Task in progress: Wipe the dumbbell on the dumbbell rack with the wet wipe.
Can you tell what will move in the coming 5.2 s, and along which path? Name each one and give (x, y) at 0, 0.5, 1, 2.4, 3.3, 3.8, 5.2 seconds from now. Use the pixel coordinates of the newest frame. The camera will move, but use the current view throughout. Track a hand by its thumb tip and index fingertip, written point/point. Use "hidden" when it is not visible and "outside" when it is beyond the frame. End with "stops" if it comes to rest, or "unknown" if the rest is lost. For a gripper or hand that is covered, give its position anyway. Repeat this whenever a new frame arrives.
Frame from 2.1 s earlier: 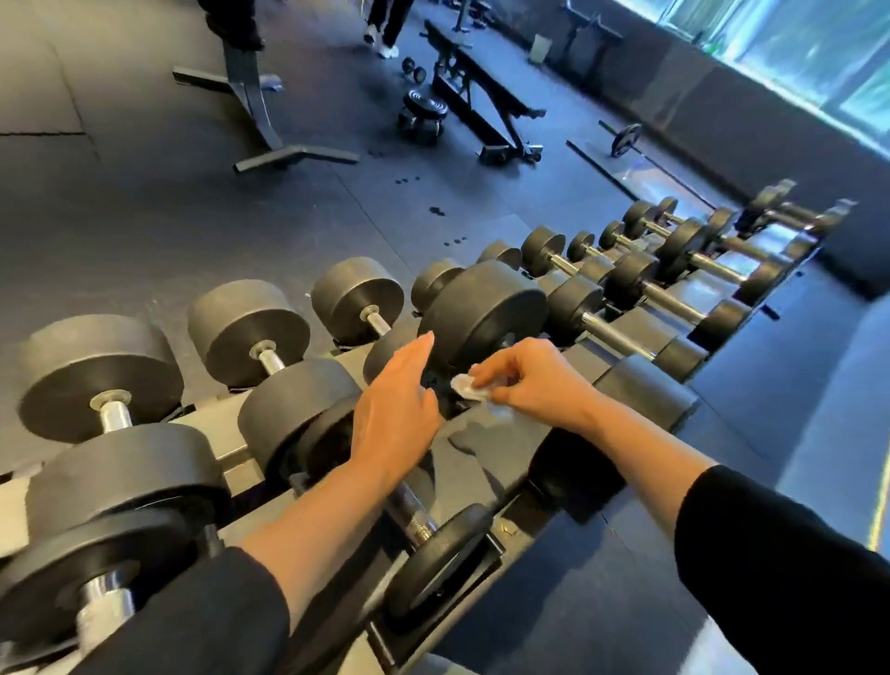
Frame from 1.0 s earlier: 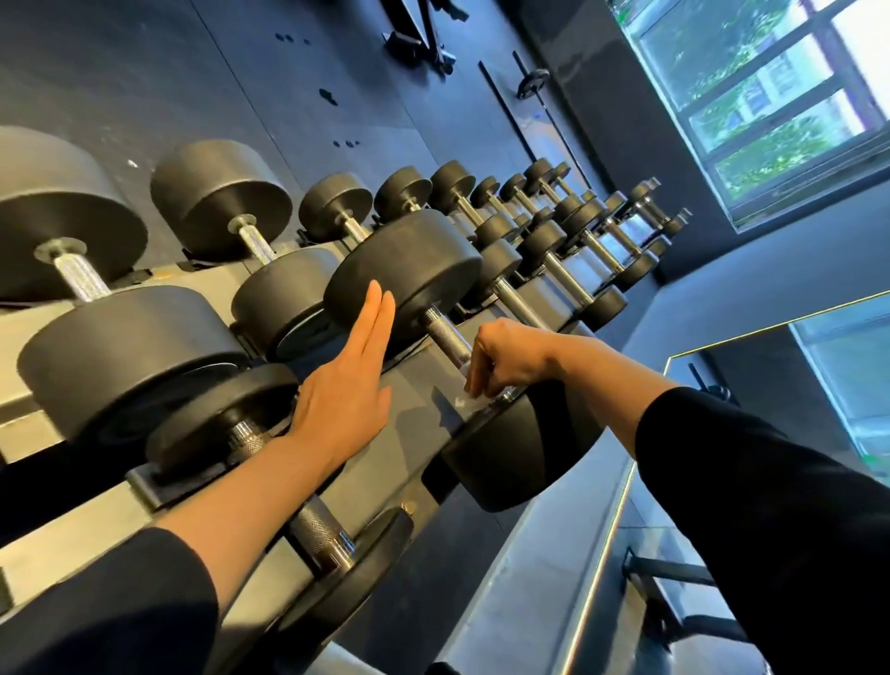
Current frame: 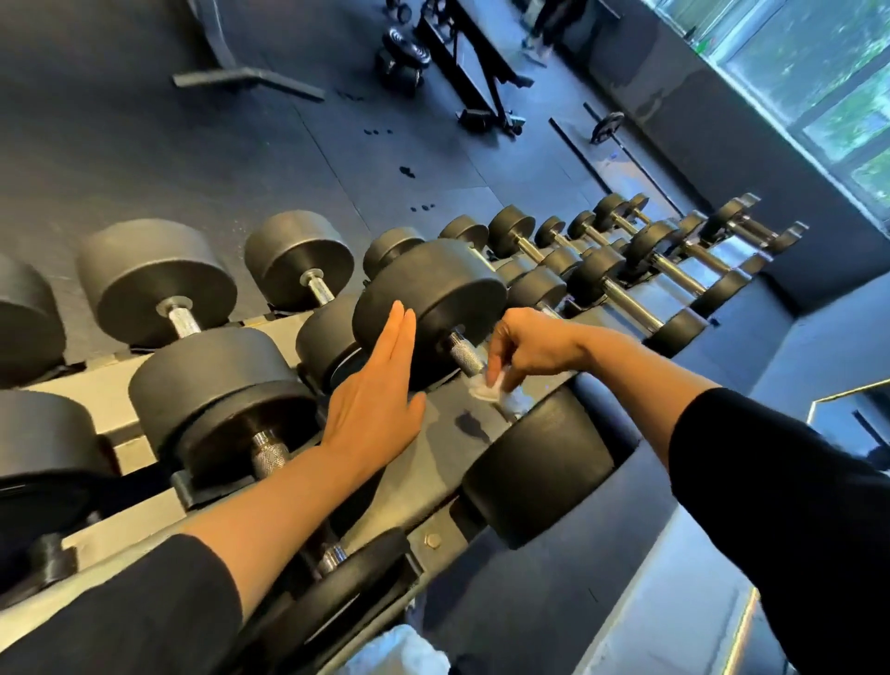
white wet wipe: (485, 388) (475, 343) (510, 370) (477, 346) (504, 371) (550, 314) (571, 357)
left hand: (422, 391)/(405, 307) (461, 352)/(433, 277) (486, 351)/(450, 281) (490, 342)/(484, 274) (494, 343)/(487, 274) (536, 333)/(542, 282) (511, 347)/(524, 299)
right hand: (501, 383)/(491, 382) (485, 348)/(477, 344) (516, 368)/(514, 367) (474, 351)/(474, 341) (501, 376)/(495, 368) (553, 318)/(553, 305) (587, 350)/(571, 352)

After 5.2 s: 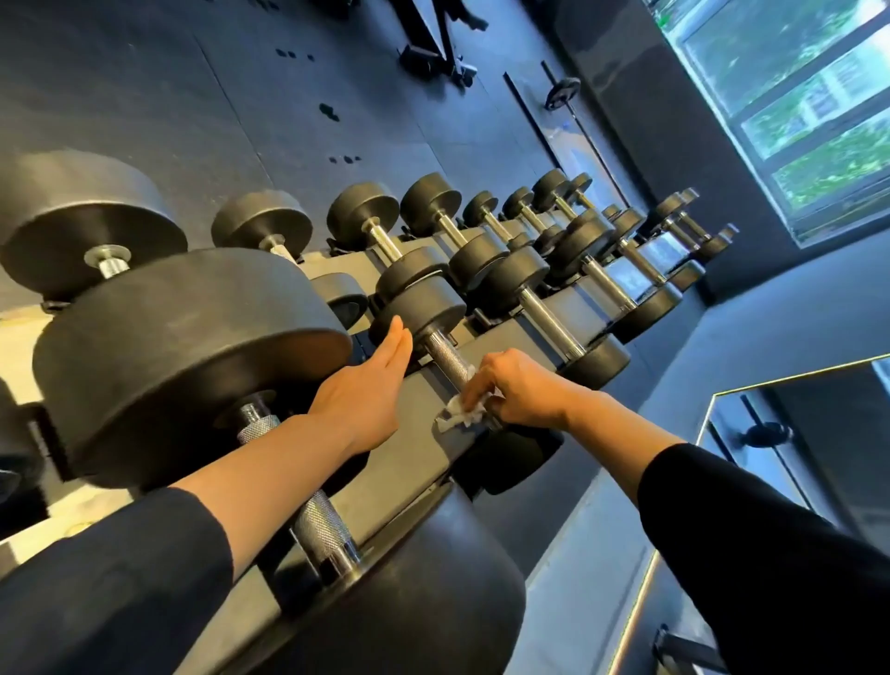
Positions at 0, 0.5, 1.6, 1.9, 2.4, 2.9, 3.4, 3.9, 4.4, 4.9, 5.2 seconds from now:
white wet wipe: (460, 412) (448, 351) (479, 352) (466, 342) (502, 394) (462, 360) (498, 391) (522, 368) (580, 303) (530, 311) (536, 328)
left hand: (380, 395)/(404, 326) (391, 393)/(408, 321) (473, 359)/(455, 301) (476, 357)/(461, 301) (458, 368)/(450, 307) (467, 371)/(470, 307) (467, 373)/(475, 308) (502, 338)/(509, 278) (507, 329)/(523, 279) (499, 333)/(513, 278) (497, 334)/(515, 281)
right hand: (483, 404)/(462, 403) (480, 346)/(456, 333) (490, 358)/(478, 340) (474, 343)/(456, 321) (500, 402)/(500, 400) (463, 362)/(453, 343) (494, 397)/(507, 397) (518, 366)/(518, 365) (588, 309)/(575, 291) (545, 314)/(524, 303) (553, 326)/(534, 324)

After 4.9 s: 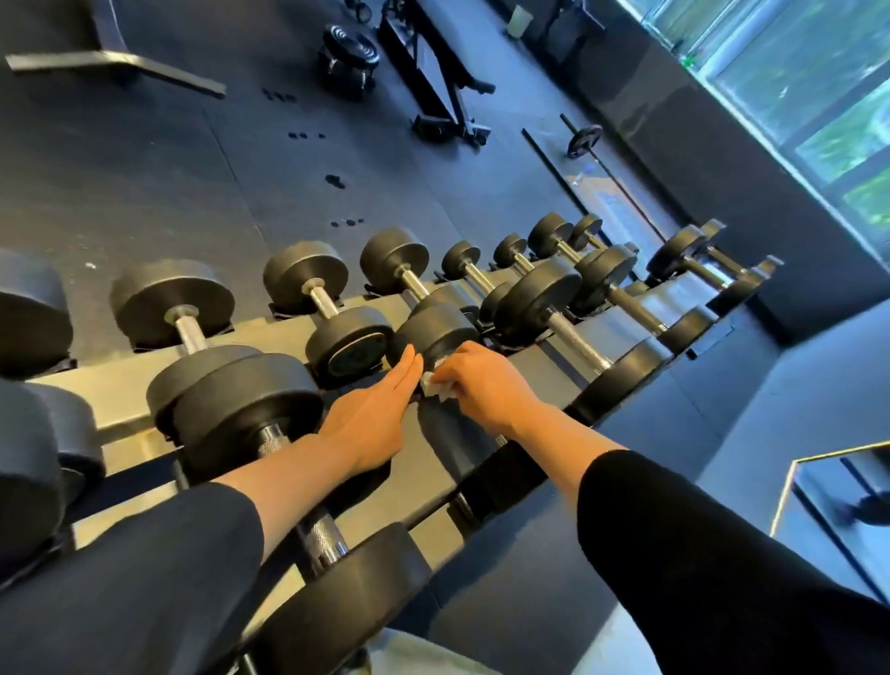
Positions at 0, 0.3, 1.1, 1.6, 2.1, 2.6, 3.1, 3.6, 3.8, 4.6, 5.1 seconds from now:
white wet wipe: (435, 385) (450, 406) (459, 382) (478, 408) (492, 367) (477, 393) (489, 399) (486, 386) (502, 412) (498, 415) (473, 380)
left hand: (396, 415)/(412, 344) (395, 416)/(417, 346) (419, 394)/(425, 331) (469, 403)/(447, 347) (472, 387)/(457, 329) (484, 387)/(462, 342) (479, 389)/(459, 342) (479, 391)/(456, 347) (479, 391)/(457, 346) (474, 391)/(449, 348) (472, 390)/(444, 355)
right hand: (454, 389)/(429, 374) (470, 404)/(449, 400) (478, 365)/(450, 353) (484, 395)/(470, 397) (504, 359)/(494, 355) (477, 392)/(474, 386) (498, 390)/(485, 381) (483, 388)/(479, 377) (494, 405)/(503, 402) (496, 417)/(499, 409) (485, 386)/(467, 376)

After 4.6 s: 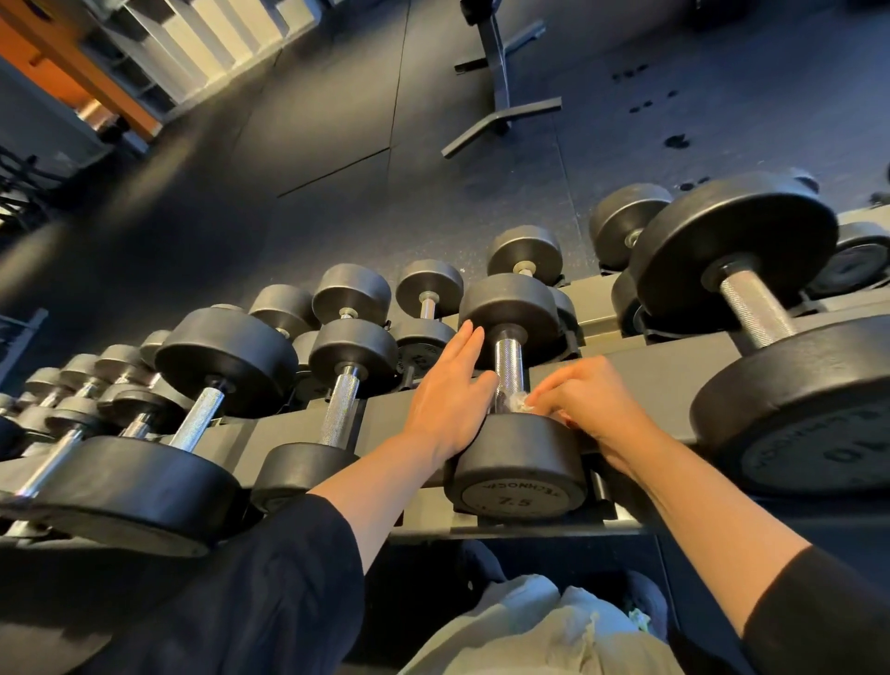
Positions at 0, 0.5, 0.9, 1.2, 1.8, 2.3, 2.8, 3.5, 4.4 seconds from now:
white wet wipe: (523, 405) (513, 359) (503, 401) (499, 347) (649, 281) (694, 300) (752, 362) (749, 327) (785, 275)
left hand: (489, 369)/(481, 320) (476, 366)/(465, 326) (484, 370)/(467, 325) (475, 361)/(460, 306) (588, 304)/(605, 242) (618, 330)/(631, 240) (625, 334)/(636, 250) (653, 316)/(669, 220) (778, 262)/(751, 182)
right hand: (525, 407)/(523, 398) (531, 369)/(508, 354) (520, 398)/(490, 397) (512, 362)/(502, 346) (669, 290)/(649, 251) (727, 295)/(693, 279) (783, 354)/(752, 360) (782, 330)/(752, 322) (768, 274)/(758, 265)

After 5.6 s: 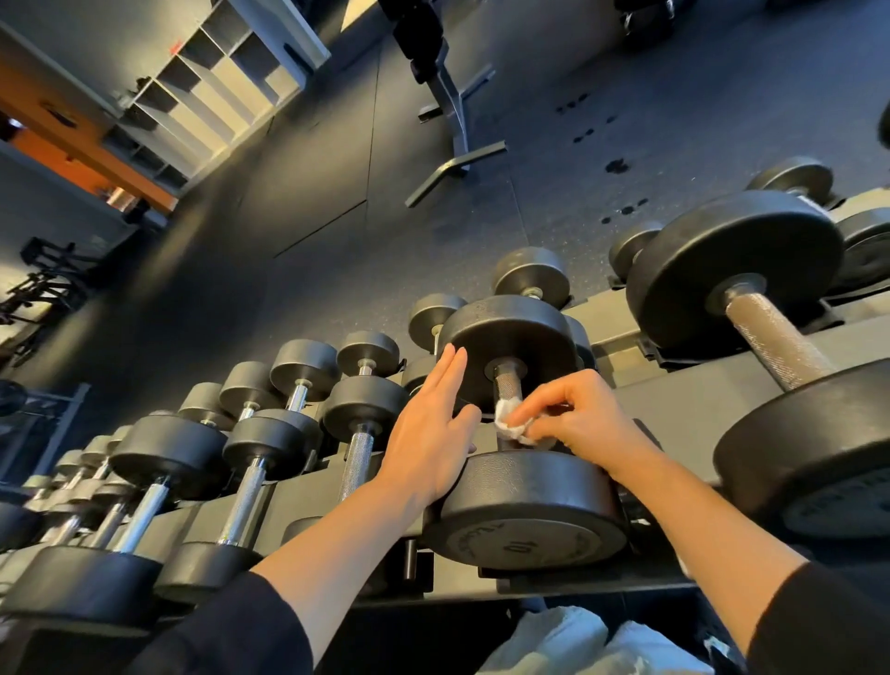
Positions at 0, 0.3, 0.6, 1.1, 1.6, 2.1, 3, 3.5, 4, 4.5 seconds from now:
white wet wipe: (515, 420) (528, 380) (520, 399) (543, 396) (534, 439) (522, 389) (736, 268) (709, 325) (785, 392) (731, 315)
left hand: (470, 400)/(464, 340) (470, 402)/(463, 345) (478, 402)/(469, 341) (479, 396)/(483, 336) (484, 398)/(488, 330) (487, 398)/(483, 330) (651, 361)/(650, 263) (650, 381)/(635, 277) (653, 378)/(643, 278) (646, 374)/(640, 277)
right hand: (521, 426)/(508, 419) (527, 386)/(520, 355) (516, 403)/(508, 391) (537, 406)/(533, 380) (538, 441)/(535, 444) (519, 393)/(505, 381) (750, 265)/(721, 259) (734, 332)/(697, 327) (806, 390)/(764, 393) (740, 316)/(728, 307)

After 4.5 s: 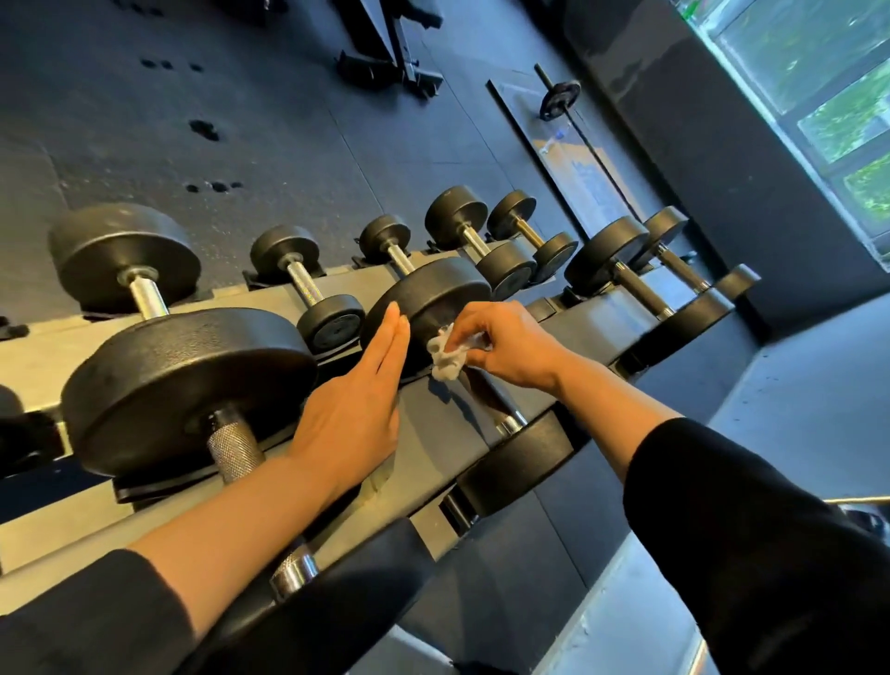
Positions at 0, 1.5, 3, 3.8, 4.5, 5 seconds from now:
white wet wipe: (448, 353) (517, 379) (506, 372) (686, 308) (679, 258) (633, 269)
left hand: (388, 405)/(398, 313) (503, 353)/(478, 284) (493, 352)/(464, 284) (652, 323)/(647, 283) (639, 287)/(629, 241) (608, 297)/(608, 248)
right hand: (455, 355)/(445, 347) (509, 381)/(521, 375) (494, 370)/(507, 363) (678, 313)/(686, 299) (680, 260)/(676, 246) (641, 269)/(623, 263)

